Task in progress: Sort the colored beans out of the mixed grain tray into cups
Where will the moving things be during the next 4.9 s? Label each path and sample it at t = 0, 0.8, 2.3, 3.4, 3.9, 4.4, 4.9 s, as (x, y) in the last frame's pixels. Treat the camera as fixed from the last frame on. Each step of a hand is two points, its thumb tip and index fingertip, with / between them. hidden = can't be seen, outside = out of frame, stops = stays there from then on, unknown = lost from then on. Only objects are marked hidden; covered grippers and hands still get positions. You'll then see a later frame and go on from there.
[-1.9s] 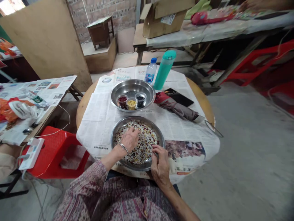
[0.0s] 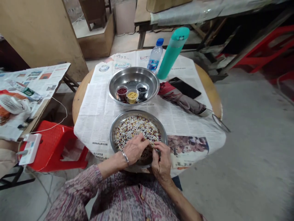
left hand: (145, 147)/(148, 144) (156, 143)/(157, 131) (140, 149)/(140, 132) (138, 142)/(141, 141) (121, 137)/(125, 137) (120, 137)/(122, 130) (121, 138)/(122, 131)
right hand: (155, 151)/(153, 148) (157, 151)/(155, 147) (155, 151)/(154, 148) (155, 151)/(154, 148) (137, 148)/(135, 149) (124, 135)/(120, 131) (149, 137)/(145, 136)

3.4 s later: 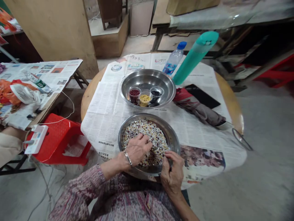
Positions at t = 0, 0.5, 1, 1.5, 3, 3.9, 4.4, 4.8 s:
left hand: (148, 148)/(150, 148) (130, 140)/(134, 141) (129, 140)/(132, 133) (130, 141)/(132, 135) (125, 134)/(129, 129) (125, 134)/(129, 130) stops
right hand: (165, 160)/(165, 157) (146, 155)/(143, 155) (133, 138)/(129, 134) (160, 145)/(155, 143) (131, 137)/(130, 135) (156, 136)/(152, 132) (132, 150)/(130, 149) (146, 140)/(144, 141)

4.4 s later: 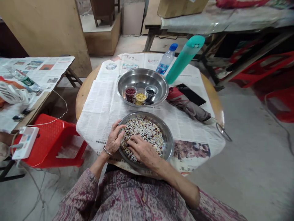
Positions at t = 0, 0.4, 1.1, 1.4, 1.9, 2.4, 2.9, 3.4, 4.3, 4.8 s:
red bean: hidden (141, 137) (131, 90) (130, 91) (129, 91) hidden hidden hidden hidden hidden
right hand: (130, 147)/(127, 146) (143, 136)/(141, 138) (132, 90)/(131, 90) (131, 91)/(130, 91) (130, 90)/(130, 90) (131, 93)/(129, 94) (141, 136)/(137, 137) (126, 145)/(126, 143) (147, 155)/(142, 157) (134, 137)/(131, 137)

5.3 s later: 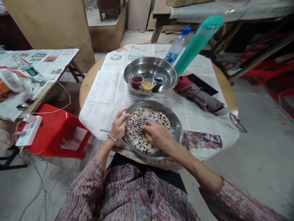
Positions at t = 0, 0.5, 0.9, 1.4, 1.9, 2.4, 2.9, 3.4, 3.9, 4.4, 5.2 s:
left hand: (125, 121)/(132, 117) (124, 121)/(131, 117) (137, 144)/(140, 127) (147, 128)/(149, 127) (150, 150)/(154, 154) (142, 126)/(148, 114) (160, 144)/(164, 140) (146, 115)/(150, 114) (130, 124)/(134, 127) (130, 115)/(132, 114) (126, 116)/(133, 113)
right hand: (147, 132)/(141, 133) (144, 131)/(139, 134) (159, 140)/(157, 127) (154, 131)/(151, 130) (166, 135)/(159, 136) (149, 132)/(145, 127) (168, 120)/(159, 114) (168, 126)/(160, 121) (140, 127)/(136, 125) (143, 140)/(136, 140) (148, 130)/(144, 131)

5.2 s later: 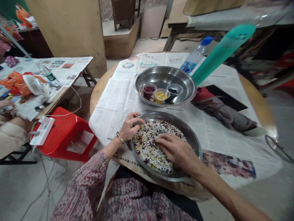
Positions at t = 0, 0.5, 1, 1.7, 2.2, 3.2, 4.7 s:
yellow bean: hidden hidden (161, 138) (159, 94) hidden hidden hidden
left hand: (136, 126)/(144, 124) (135, 126)/(143, 123) (135, 125)/(142, 123) (135, 125)/(141, 122) (135, 125)/(141, 122) (136, 124)/(142, 121) (156, 135)/(160, 133)
right hand: (159, 144)/(155, 144) (148, 153)/(144, 152) (168, 140)/(159, 140) (161, 96)/(158, 95) (161, 108)/(158, 110) (148, 143)/(146, 144) (164, 139)/(160, 137)

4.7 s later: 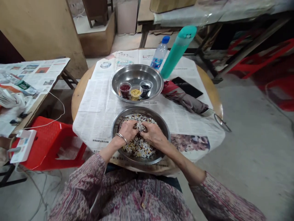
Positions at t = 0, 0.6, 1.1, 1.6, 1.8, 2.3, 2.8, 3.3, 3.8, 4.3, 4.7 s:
left hand: (136, 130)/(139, 127) (139, 153)/(150, 154) (140, 142)/(144, 130) (152, 150)/(153, 151) (153, 144)/(152, 143) (136, 135)/(134, 129) (145, 127)/(146, 124) (146, 139)/(149, 139) (134, 152)/(133, 152) (138, 129)/(134, 119) (152, 155)/(153, 150)
right hand: (142, 132)/(139, 131) (155, 141)/(147, 139) (156, 138)/(149, 135) (162, 140)/(156, 133) (161, 139)/(156, 133) (160, 141)/(155, 138) stops

